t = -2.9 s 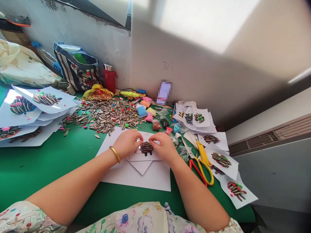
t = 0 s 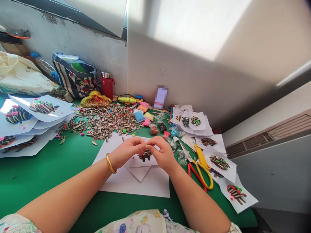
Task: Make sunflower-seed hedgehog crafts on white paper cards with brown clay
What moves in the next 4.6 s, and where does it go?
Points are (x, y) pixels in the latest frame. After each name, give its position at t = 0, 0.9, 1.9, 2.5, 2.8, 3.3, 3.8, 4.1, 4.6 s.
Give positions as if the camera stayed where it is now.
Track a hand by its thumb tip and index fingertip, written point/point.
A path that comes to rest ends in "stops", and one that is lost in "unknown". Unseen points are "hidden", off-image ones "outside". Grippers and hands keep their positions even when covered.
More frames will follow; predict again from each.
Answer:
pale yellow clay bit: (146, 144) (147, 145) hidden (134, 156) (133, 153) (134, 151) (135, 148) (134, 150) (138, 154)
left hand: (148, 145)/(143, 152) (149, 146)/(145, 151) (145, 152)/(147, 150) (147, 148)/(147, 149) (147, 146)/(147, 145) (147, 147)/(149, 146) (146, 144)/(148, 143) (146, 146)/(148, 144) (146, 155)/(150, 153)
right hand: (147, 146)/(146, 147) (148, 146)/(145, 148) (138, 157)/(131, 153) (138, 159)/(131, 154) (137, 161)/(130, 153) (137, 161)/(130, 152) (140, 157)/(133, 148) (140, 157)/(133, 151) (139, 155)/(138, 154)

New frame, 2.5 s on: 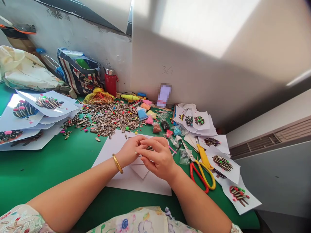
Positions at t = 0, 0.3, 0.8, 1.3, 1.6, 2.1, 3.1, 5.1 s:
pale yellow clay bit: (137, 153) (136, 150) (137, 148) (138, 145) (137, 147) (141, 151) (138, 152) hidden
left hand: (150, 146)/(150, 146) (149, 143)/(150, 143) (150, 144)/(151, 143) (149, 142)/(151, 140) (149, 144)/(151, 141) (148, 152)/(152, 150) (149, 150)/(151, 146) (153, 145)/(152, 145)
right hand: (141, 157)/(135, 151) (140, 158)/(133, 150) (140, 158)/(134, 149) (143, 154)/(137, 146) (143, 154)/(136, 148) (142, 152)/(141, 151) (139, 155)/(136, 150) (133, 165)/(130, 151)

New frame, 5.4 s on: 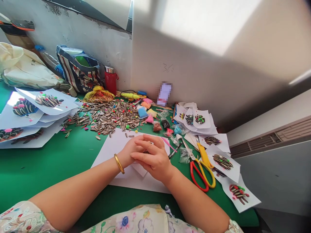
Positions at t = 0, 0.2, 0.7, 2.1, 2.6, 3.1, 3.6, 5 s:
small bag of red clay: (170, 131) (170, 131) (170, 131) (170, 131) (170, 133) (168, 134) (157, 136) (154, 139)
pale yellow clay bit: hidden (150, 138) (155, 144) (154, 143) hidden hidden hidden hidden
right hand: (138, 157)/(133, 155) (153, 142)/(149, 139) (157, 147)/(156, 147) (156, 143)/(155, 142) (174, 133)/(172, 129) (168, 135)/(168, 132) (157, 138)/(156, 132) (153, 142)/(151, 140)

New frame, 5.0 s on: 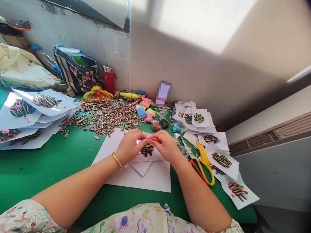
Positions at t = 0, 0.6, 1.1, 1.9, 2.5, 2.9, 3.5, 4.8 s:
small bag of red clay: (153, 138) (154, 138) (163, 131) hidden hidden hidden hidden (164, 135)
red clay bit: hidden hidden (143, 129) (142, 131) (145, 134) (148, 136) hidden hidden
left hand: (149, 139)/(147, 141) (149, 138)/(149, 138) (144, 130)/(144, 131) (145, 131)/(143, 140) (147, 134)/(147, 140) (149, 136)/(150, 136) (148, 135)/(147, 140) (150, 138)/(147, 141)
right hand: (152, 141)/(150, 140) (153, 139)/(150, 136) (162, 133)/(160, 128) (156, 138)/(151, 132) (146, 145)/(142, 133) (151, 141)/(147, 133) (152, 141)/(148, 133) (135, 159)/(132, 145)

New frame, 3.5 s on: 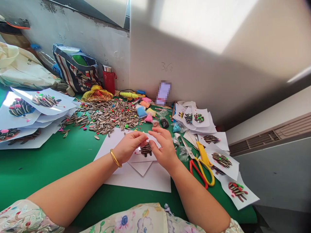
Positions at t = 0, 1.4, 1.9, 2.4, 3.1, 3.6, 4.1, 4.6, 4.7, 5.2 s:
red clay bit: hidden hidden (133, 147) (143, 145) (153, 142) (150, 143) stops
left hand: (149, 135)/(147, 140) (150, 138)/(148, 141) (148, 137)/(147, 143) (149, 144)/(148, 145) (143, 136)/(146, 136) stops
right hand: (152, 141)/(148, 133) (135, 159)/(132, 145) (137, 158)/(133, 147) (140, 153)/(137, 151) (153, 141)/(152, 142) (152, 141)/(149, 142) (154, 142)/(149, 142) (154, 143)/(149, 142) (155, 142)/(150, 142) (159, 140)/(153, 138)

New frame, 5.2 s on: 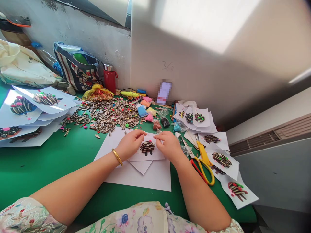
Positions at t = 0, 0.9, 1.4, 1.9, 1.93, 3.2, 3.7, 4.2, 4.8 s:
small bag of red clay: hidden (153, 138) (153, 138) (153, 138) (153, 138) (155, 136) (165, 134) hidden hidden
red clay bit: hidden hidden hidden hidden hidden (145, 133) (145, 131) (147, 136) (150, 138)
left hand: (144, 135)/(147, 136) (149, 139)/(151, 137) (150, 140)/(151, 139) (149, 139)/(149, 140) (149, 139)/(149, 140) (148, 134)/(144, 134) (146, 132)/(147, 129) (147, 133)/(147, 139) (150, 138)/(149, 140)
right hand: (160, 139)/(154, 137) (154, 140)/(151, 137) (154, 140)/(150, 137) (154, 140)/(150, 138) (154, 140)/(150, 138) (155, 138)/(152, 138) (166, 134)/(163, 134) (155, 138)/(150, 134) (152, 141)/(146, 138)

